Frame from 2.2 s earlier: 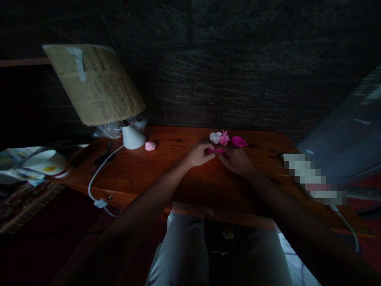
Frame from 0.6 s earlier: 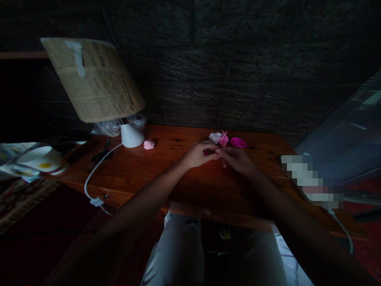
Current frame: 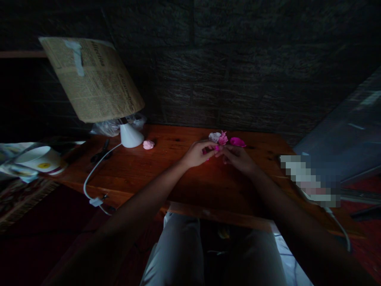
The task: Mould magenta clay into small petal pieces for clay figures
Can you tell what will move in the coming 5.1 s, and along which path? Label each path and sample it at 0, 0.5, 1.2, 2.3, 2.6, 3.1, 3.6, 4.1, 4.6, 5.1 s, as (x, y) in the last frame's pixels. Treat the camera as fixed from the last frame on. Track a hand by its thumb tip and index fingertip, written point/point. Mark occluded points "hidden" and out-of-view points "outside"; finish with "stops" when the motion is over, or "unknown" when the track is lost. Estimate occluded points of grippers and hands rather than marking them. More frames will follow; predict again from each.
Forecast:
left hand: (217, 152)/(220, 149) (215, 152)/(221, 148) (215, 148)/(217, 150) (219, 153)/(223, 149) (218, 155)/(221, 149) (220, 151)/(222, 147) (219, 155)/(218, 152) (222, 158)/(221, 152) (220, 153)/(220, 149) (223, 157)/(220, 152)
right hand: (218, 147)/(215, 155) (217, 151)/(214, 153) (218, 150)/(218, 151) (217, 150)/(215, 149) (216, 152)/(214, 149) (216, 151)/(215, 147) (216, 155)/(214, 149) (218, 152)/(217, 146) (217, 151)/(217, 146) (220, 151)/(218, 151)

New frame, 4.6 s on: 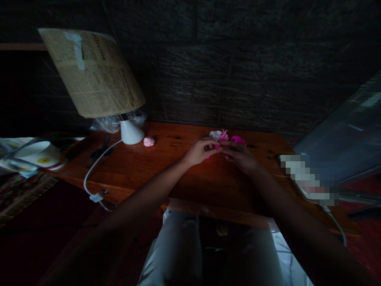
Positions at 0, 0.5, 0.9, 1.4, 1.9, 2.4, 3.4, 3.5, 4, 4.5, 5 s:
left hand: (220, 151)/(221, 148) (223, 155)/(221, 150) (223, 159)/(223, 153) (222, 153)/(222, 149) (221, 157)/(223, 148) (220, 152)/(221, 150) (218, 153)/(222, 151) (217, 152)/(222, 150) (218, 149)/(218, 151) (218, 153)/(213, 154) (219, 149)/(217, 153)
right hand: (218, 149)/(218, 145) (221, 149)/(219, 149) (218, 152)/(217, 158) (219, 149)/(220, 154) (217, 151)/(219, 158) (219, 149)/(218, 155) (216, 152)/(217, 156) (216, 151)/(216, 155) (219, 145)/(219, 152) (216, 151)/(215, 151) (218, 147)/(215, 146)

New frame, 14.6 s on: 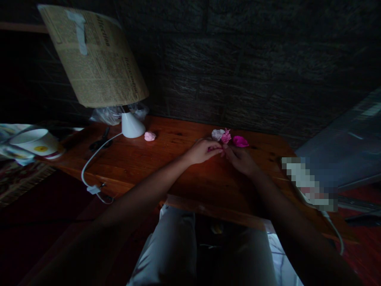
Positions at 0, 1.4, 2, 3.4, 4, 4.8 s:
left hand: (222, 151)/(223, 155) (223, 147)/(223, 147) (221, 148)/(221, 143) (224, 148)/(222, 141) (223, 150)/(222, 141) (224, 144)/(222, 145)
right hand: (224, 145)/(223, 157) (225, 146)/(223, 144) (224, 148)/(222, 147) (221, 151)/(217, 152) stops

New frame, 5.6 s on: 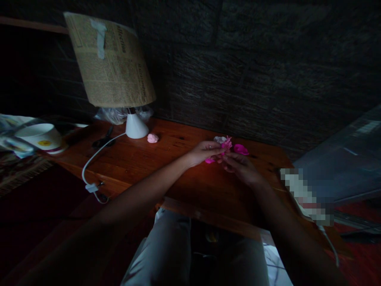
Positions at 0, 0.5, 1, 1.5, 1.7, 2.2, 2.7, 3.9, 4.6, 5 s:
left hand: (226, 151)/(226, 155) (222, 158)/(223, 161) (220, 156)/(222, 157) (221, 157)/(222, 159) (220, 158)/(222, 160) (225, 152)/(224, 153) (221, 145)/(225, 143) (225, 148)/(221, 151) (225, 150)/(223, 150) (226, 157)/(225, 153)
right hand: (224, 158)/(217, 159) (223, 157)/(219, 155) (224, 157)/(221, 155) (223, 160)/(221, 159) (224, 160)/(222, 159) (227, 154)/(224, 151) (222, 156)/(223, 156) (221, 156)/(220, 155) (221, 158)/(220, 158) (225, 154)/(224, 152)

